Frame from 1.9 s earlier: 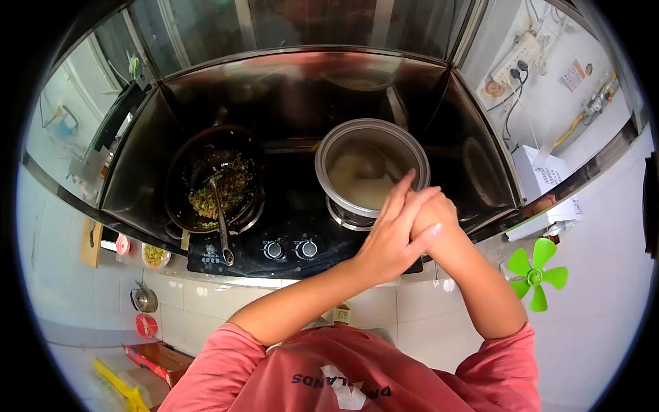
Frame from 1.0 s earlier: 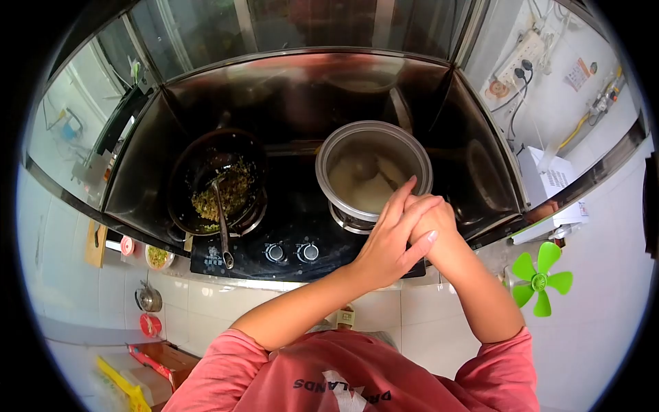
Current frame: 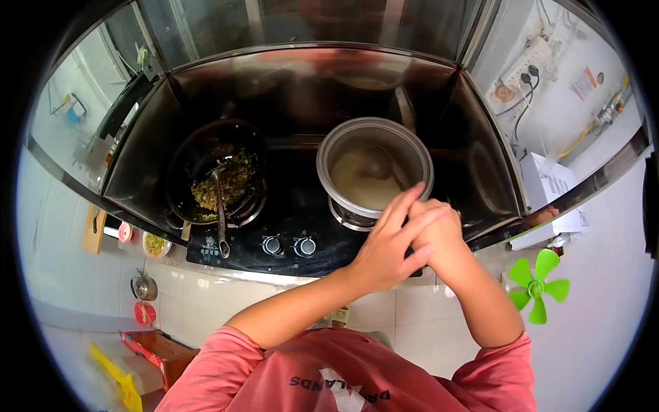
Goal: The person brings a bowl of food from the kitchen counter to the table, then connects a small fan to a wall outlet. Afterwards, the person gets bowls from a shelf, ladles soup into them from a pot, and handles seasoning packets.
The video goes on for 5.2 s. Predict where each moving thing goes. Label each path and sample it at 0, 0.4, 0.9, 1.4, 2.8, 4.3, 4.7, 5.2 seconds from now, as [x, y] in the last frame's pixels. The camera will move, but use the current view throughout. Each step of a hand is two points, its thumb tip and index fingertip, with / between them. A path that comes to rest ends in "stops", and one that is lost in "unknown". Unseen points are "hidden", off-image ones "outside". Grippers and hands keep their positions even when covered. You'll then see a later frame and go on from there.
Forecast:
metal soup ladle: [395, 178] [384, 181] [384, 193] [283, 258] hidden hidden hidden hidden
red-rimmed bowl of minced meat and green peppers: [155, 244] [155, 244] [155, 244] [155, 244] [149, 237] outside hidden hidden
left hand: [432, 250]/[442, 211] [432, 256]/[439, 218] [435, 269]/[429, 222] [223, 323]/[222, 312] [151, 254]/[150, 248] outside outside outside
right hand: [408, 221]/[413, 213] [403, 223]/[409, 221] [420, 218]/[424, 208] [231, 313]/[218, 303] [162, 250]/[167, 238] outside outside unknown

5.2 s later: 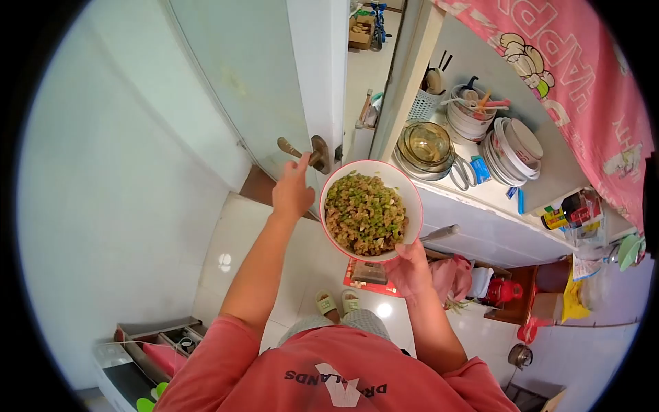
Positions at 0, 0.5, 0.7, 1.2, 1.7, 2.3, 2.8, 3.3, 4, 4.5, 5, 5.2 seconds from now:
red-rimmed bowl of minced meat and green peppers: [371, 210] [342, 207] [302, 195] [208, 143] [257, 52] outside outside outside [502, 16] [519, 39] [524, 51] [523, 52]
frosted glass door with gold ornament: [257, 77] [195, 108] [187, 120] [161, 137] [168, 286] stops
left hand: [303, 188]/[303, 153] [282, 244]/[258, 228] [272, 252]/[247, 243] [212, 270]/[200, 272] [239, 74]/[242, 77] outside outside outside [498, 11]/[499, 14] [516, 34]/[517, 37] [521, 46]/[522, 49] [521, 47]/[522, 50]
right hand: [398, 247]/[391, 219] [374, 234]/[368, 204] [333, 219]/[327, 194] [224, 149]/[227, 140] [270, 50]/[270, 52] outside outside outside [502, 17]/[503, 20] [518, 39]/[518, 42] [523, 50]/[523, 53] [522, 51]/[523, 54]

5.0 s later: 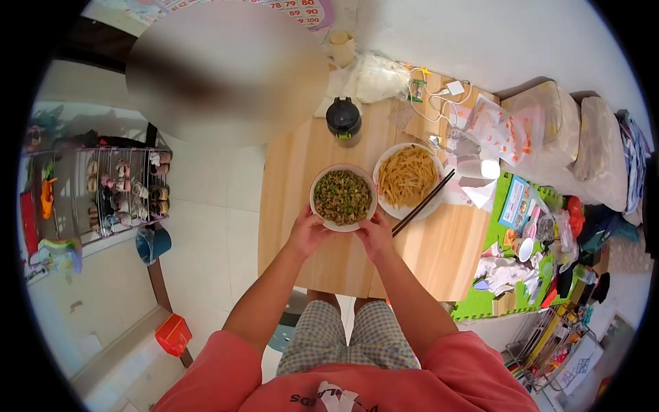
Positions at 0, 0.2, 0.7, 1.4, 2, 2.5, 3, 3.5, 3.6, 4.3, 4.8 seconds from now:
red-rimmed bowl of minced meat and green peppers: [343, 198] [342, 193] [339, 183] [339, 183] [339, 183] [339, 183] [339, 183] hidden hidden hidden hidden
white plate of shredded potato with chopsticks: [409, 179] [409, 179] [408, 178] [431, 174] [451, 162] [459, 163] [459, 163] [459, 163] hidden hidden hidden
white cup-shaped container: [480, 170] [480, 170] [480, 170] [487, 148] [491, 118] [499, 126] [499, 126] hidden hidden hidden hidden
plastic bag with orange print: [502, 132] [502, 132] [502, 132] [502, 132] [519, 112] [528, 119] hidden hidden hidden hidden hidden
left hand: [322, 221]/[321, 197] [322, 213]/[321, 193] [383, 218]/[376, 201] [411, 204]/[405, 185] [435, 185]/[428, 168] [428, 214]/[429, 214] [453, 354]/[454, 347] outside outside outside outside
right hand: [360, 223]/[363, 207] [358, 216]/[363, 201] [428, 230]/[431, 230] [472, 158]/[493, 156] [480, 129]/[496, 123] [488, 221]/[501, 211] [451, 356]/[446, 358] outside outside outside outside

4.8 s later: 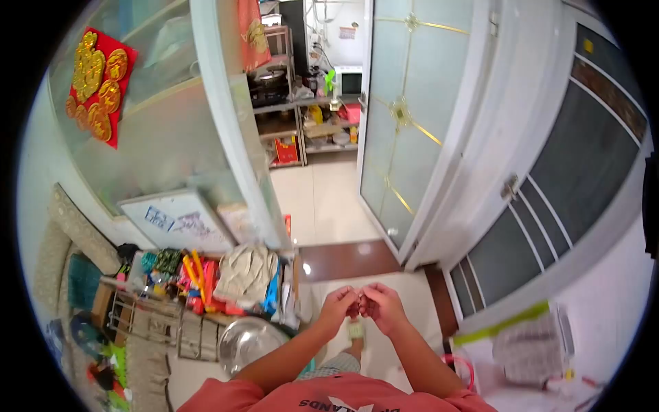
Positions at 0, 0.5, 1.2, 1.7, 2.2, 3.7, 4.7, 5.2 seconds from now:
left hand: [357, 288]/[358, 300] [356, 124]/[357, 130] [316, 72]/[316, 74] [313, 59]/[313, 61] [309, 58]/[310, 58] [325, 55]/[327, 56] [352, 65]/[354, 66] [323, 97]/[323, 101]
right hand: [368, 287]/[366, 291] [360, 123]/[360, 126] [318, 72]/[318, 73] [318, 56]/[318, 57] [313, 55]/[317, 52] [337, 49]/[339, 53] [363, 81]/[360, 82] [336, 101]/[338, 107]

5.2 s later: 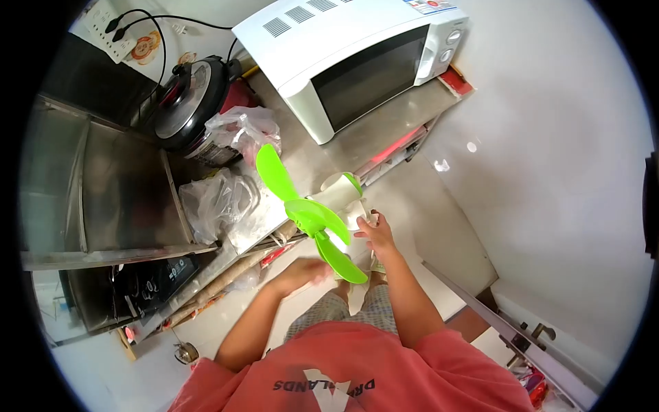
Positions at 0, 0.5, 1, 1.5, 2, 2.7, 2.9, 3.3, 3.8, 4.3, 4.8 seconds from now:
small white fan with green blades: [327, 206] [344, 223] [431, 392] outside hidden hidden hidden hidden hidden hidden outside
left hand: [326, 271]/[329, 272] [345, 236]/[346, 229] [398, 380]/[404, 369] outside outside unknown
right hand: [358, 217]/[364, 214] [358, 243]/[365, 235] [391, 376]/[393, 366] outside outside outside outside unknown

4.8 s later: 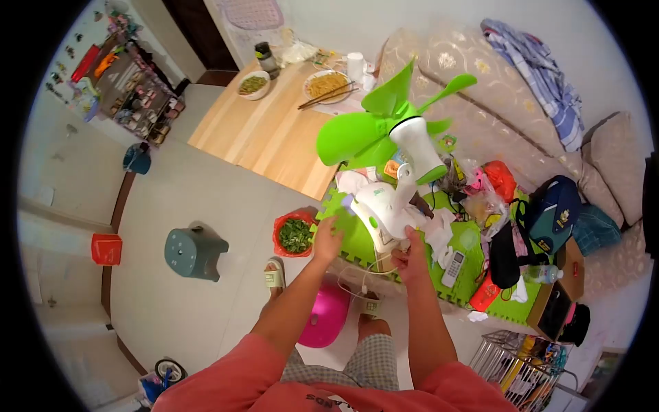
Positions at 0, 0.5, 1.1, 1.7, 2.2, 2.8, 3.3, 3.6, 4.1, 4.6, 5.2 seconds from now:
small white fan with green blades: [415, 147] [370, 127] [350, 152] [336, 140] [337, 146] stops
crumpled white cloth: [432, 227] [423, 214] [410, 218] [410, 218] [410, 218] [410, 218] [410, 218] [410, 218] [410, 218] [410, 218] hidden
left hand: [340, 229]/[337, 218] [396, 210]/[395, 202] [352, 179]/[351, 176] [335, 174]/[339, 175] [399, 307]/[408, 307] outside [545, 165]/[536, 174] unknown
right hand: [408, 228]/[402, 230] [385, 186]/[385, 187] [370, 179]/[369, 174] [366, 179]/[372, 177] [496, 141]/[479, 136] [538, 172]/[494, 146] unknown

